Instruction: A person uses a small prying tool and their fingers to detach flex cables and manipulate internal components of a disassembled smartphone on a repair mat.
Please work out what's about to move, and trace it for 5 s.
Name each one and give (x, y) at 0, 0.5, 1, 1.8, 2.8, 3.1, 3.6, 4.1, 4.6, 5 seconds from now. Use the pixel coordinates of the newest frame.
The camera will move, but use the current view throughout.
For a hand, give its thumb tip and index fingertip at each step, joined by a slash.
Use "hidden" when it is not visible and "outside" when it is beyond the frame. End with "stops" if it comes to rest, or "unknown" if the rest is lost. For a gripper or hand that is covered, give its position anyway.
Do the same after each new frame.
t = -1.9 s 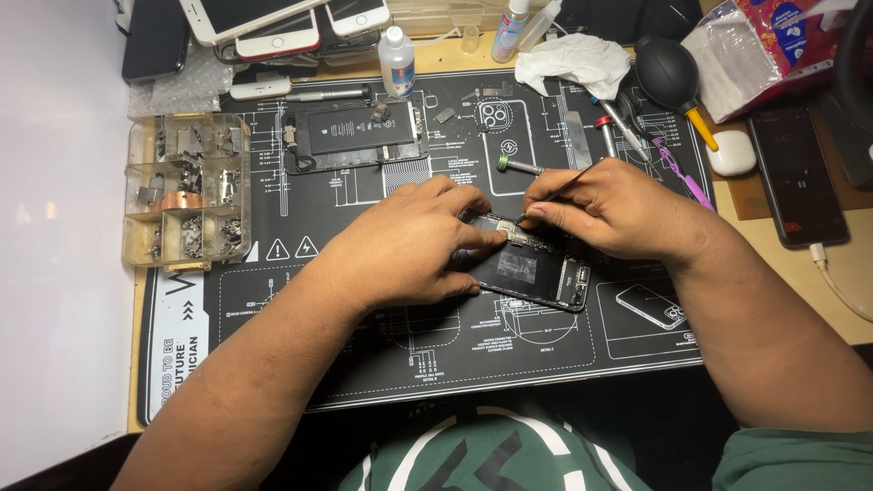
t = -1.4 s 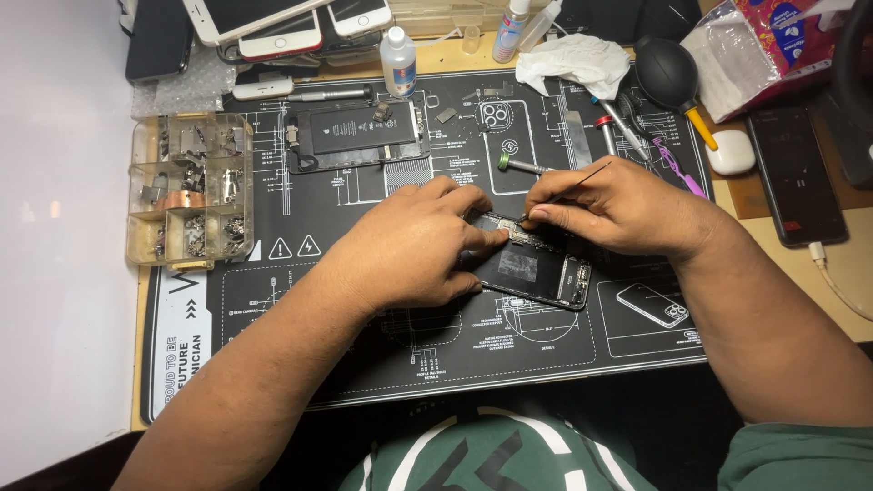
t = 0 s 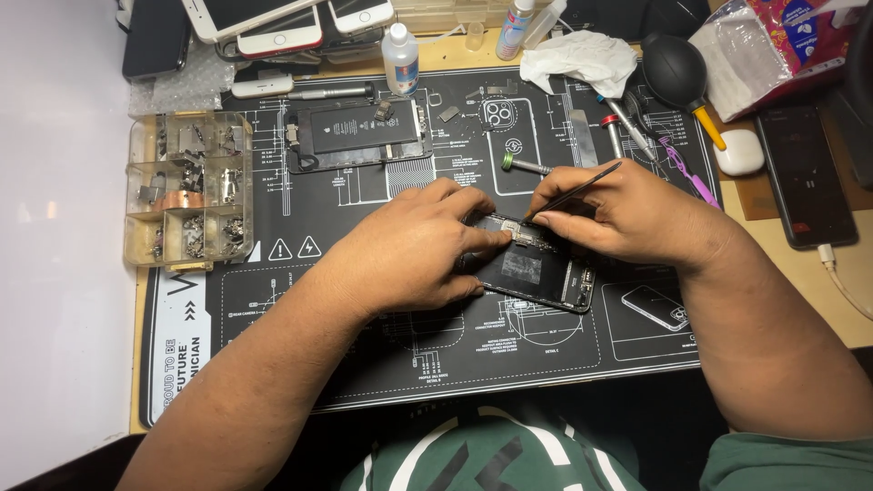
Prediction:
thin black tweezers: (573, 191) (570, 196) (570, 191) (563, 190) (571, 205) (568, 208) (580, 187) (595, 148) (568, 128) (557, 122)
small black flex component: hidden hidden hidden hidden hidden (524, 228) (519, 199) (530, 162) (513, 128) (507, 122)
green-capped screwdriver: (533, 168) (533, 168) (533, 168) (533, 168) (533, 168) (533, 168) (533, 168) (549, 130) (603, 94) (607, 111)
left hand: (479, 290)/(509, 238) (480, 291)/(509, 236) (480, 286)/(510, 238) (479, 285)/(511, 237) (481, 290)/(507, 237) (480, 290)/(508, 237) (480, 292)/(510, 236) (461, 292)/(489, 192) (455, 289)/(476, 195) (452, 291)/(466, 207)
right hand: (541, 221)/(532, 216) (543, 223)/(533, 216) (540, 220)/(535, 219) (541, 215)/(540, 220) (537, 224)/(539, 222) (536, 223)/(548, 226) (548, 198)/(548, 200) (556, 160)/(561, 159) (538, 127)/(540, 125) (534, 120)/(534, 115)

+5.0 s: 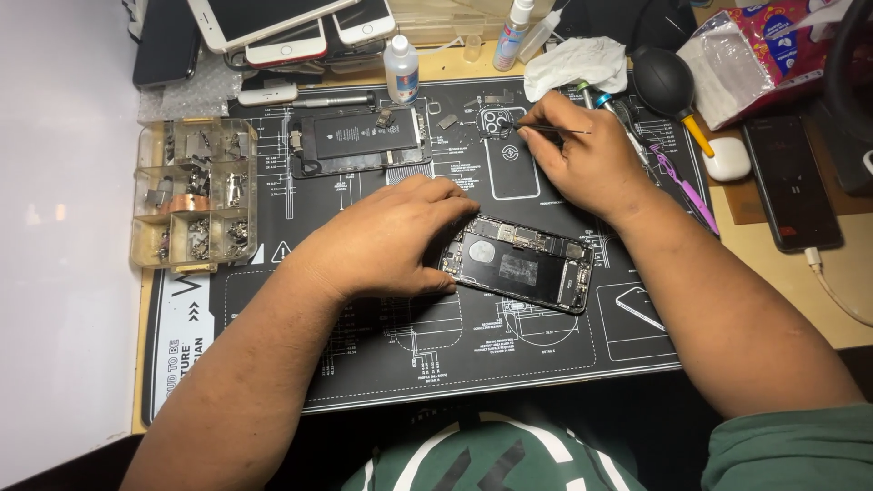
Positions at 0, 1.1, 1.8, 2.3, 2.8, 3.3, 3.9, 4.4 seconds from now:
opened black phone housing: (518, 265) (523, 264) (524, 261) (512, 263) (499, 266) (497, 267) (509, 268) (539, 263)
thin black tweezers: (551, 128) (660, 143) (609, 157) (570, 167) (570, 167) (570, 167) (570, 167) hidden
phone logic board: (521, 236) (521, 236) (521, 236) (521, 236) (476, 227) (478, 229) (498, 233) (456, 133)
left hand: (450, 292)/(464, 211) (448, 287)/(478, 221) (448, 279)/(481, 197) (449, 290)/(479, 210) (455, 291)/(477, 207) (458, 293)/(478, 207) (460, 296)/(478, 207) (487, 303)/(488, 217)
right hand: (529, 128)/(529, 124) (598, 146)/(603, 135) (589, 177)/(560, 169) (520, 241)/(516, 212) (505, 237)/(501, 226) (509, 237)/(506, 231) (533, 245)/(532, 240) (492, 145)/(485, 136)

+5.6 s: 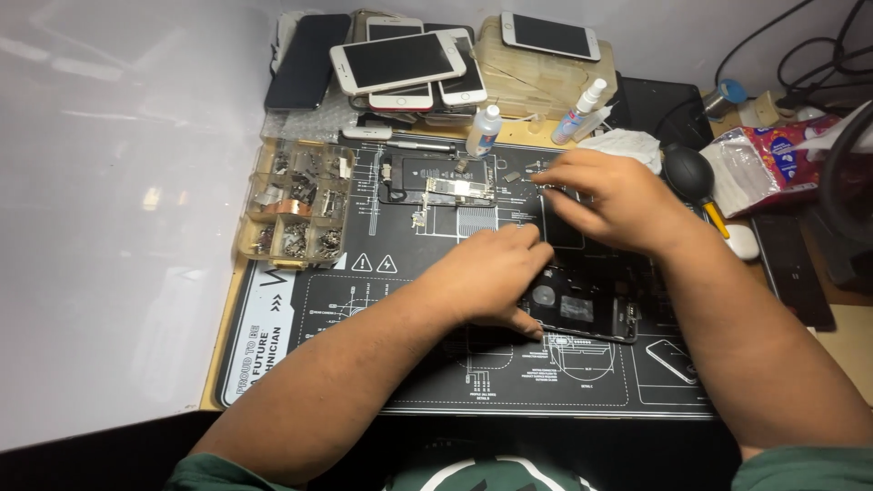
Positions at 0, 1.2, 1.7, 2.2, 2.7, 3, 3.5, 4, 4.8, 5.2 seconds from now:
opened black phone housing: (573, 303) (592, 263) (566, 225) (552, 249) (553, 234) (557, 212) (559, 234) (546, 304) (558, 301) (553, 304)
red-capped screwdriver: (677, 224) (677, 224) (677, 224) (677, 224) (677, 224) (677, 224) (677, 224) (677, 224) (678, 217) (756, 162)
left hand: (537, 339)/(541, 256) (523, 267)/(547, 188) (538, 228)/(546, 199) (525, 220)/(545, 212) (533, 209)/(550, 195) (520, 191)/(531, 173) (522, 210)/(538, 195) (539, 261)/(536, 197) (535, 251)/(544, 205) (524, 263)/(510, 240)
right hand: (548, 192)/(539, 186) (627, 249)/(613, 242) (586, 249)/(570, 230) (595, 269)/(585, 261) (610, 210)/(580, 215) (622, 201)/(591, 204) (622, 211)/(606, 193) (660, 201)/(662, 207) (648, 233)/(654, 233) (712, 182)/(725, 177)

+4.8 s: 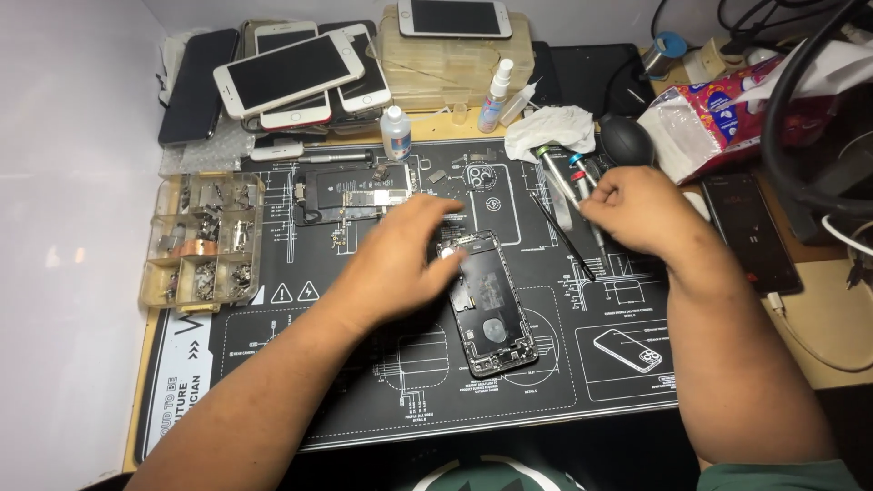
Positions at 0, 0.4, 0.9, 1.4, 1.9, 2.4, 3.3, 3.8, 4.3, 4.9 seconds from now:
red-capped screwdriver: (588, 202) (634, 138) (503, 190) (463, 218) (479, 219) (495, 222) (491, 220) (491, 219) (497, 213) (512, 152)
left hand: (456, 253)/(461, 203) (452, 266)/(439, 242) (471, 264)/(465, 235) (463, 268)/(460, 242) stops
right hand: (588, 212)/(598, 210) (642, 151)/(653, 143) (522, 219)/(527, 145) (517, 232)/(514, 161) (499, 239)/(486, 185) (507, 231)/(487, 188) (501, 237)/(493, 186) (506, 241)/(493, 180) (510, 238)/(503, 168) (517, 187)/(522, 141)

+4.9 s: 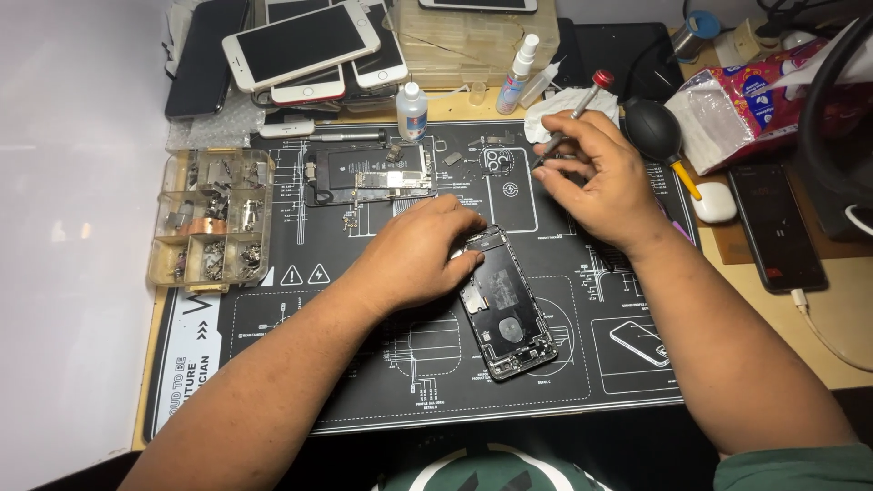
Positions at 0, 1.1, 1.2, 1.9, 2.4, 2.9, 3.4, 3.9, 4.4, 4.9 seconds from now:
red-capped screwdriver: (569, 121) (554, 112) (559, 107) (563, 165) (549, 173) (555, 180) (531, 191) (519, 207) stops
left hand: (475, 256)/(477, 224) (474, 257)/(477, 224) (475, 257)/(478, 225) (484, 210)/(497, 206) (486, 216)/(498, 205) (470, 233)/(477, 218) (458, 238)/(470, 226) stops
right hand: (537, 171)/(545, 122) (540, 163)/(536, 103) (540, 157)/(542, 99) (543, 183)/(535, 175) (532, 193)/(522, 184) (546, 195)/(547, 150) (528, 213)/(537, 133) (516, 215)/(503, 169) (515, 216)/(507, 172) (518, 227)/(513, 172)

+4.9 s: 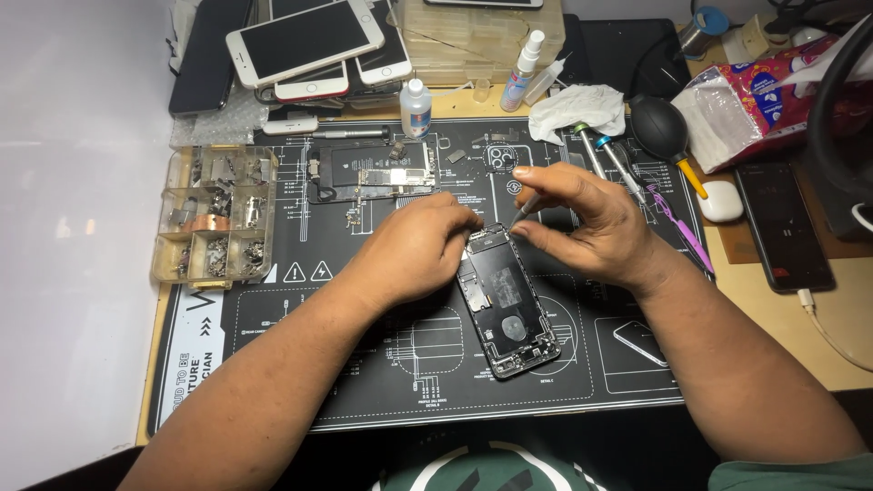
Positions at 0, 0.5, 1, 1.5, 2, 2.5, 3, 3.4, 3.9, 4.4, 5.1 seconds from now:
red-capped screwdriver: (527, 206) (528, 203) (556, 169) (577, 106) (566, 107) (561, 110) (566, 104) (521, 146) (524, 141) (544, 139) (503, 185)
left hand: (459, 232)/(472, 224) (463, 237)/(471, 224) (465, 237)/(473, 225) (469, 241)/(473, 223) (476, 241)/(478, 228) (476, 241)/(477, 229) (477, 239)/(479, 225) (487, 208)/(478, 186) (477, 198)/(471, 202) (476, 207)/(483, 200) (482, 227)/(475, 230)
right hand: (521, 225)/(517, 170) (528, 227)/(521, 158) (552, 189)/(585, 111) (544, 157)/(564, 95) (534, 161)/(550, 94) (533, 160)/(542, 104) (545, 143)/(555, 87) (558, 174)/(519, 125) (555, 180)/(522, 121) (541, 171)/(521, 167) (494, 228)/(499, 230)

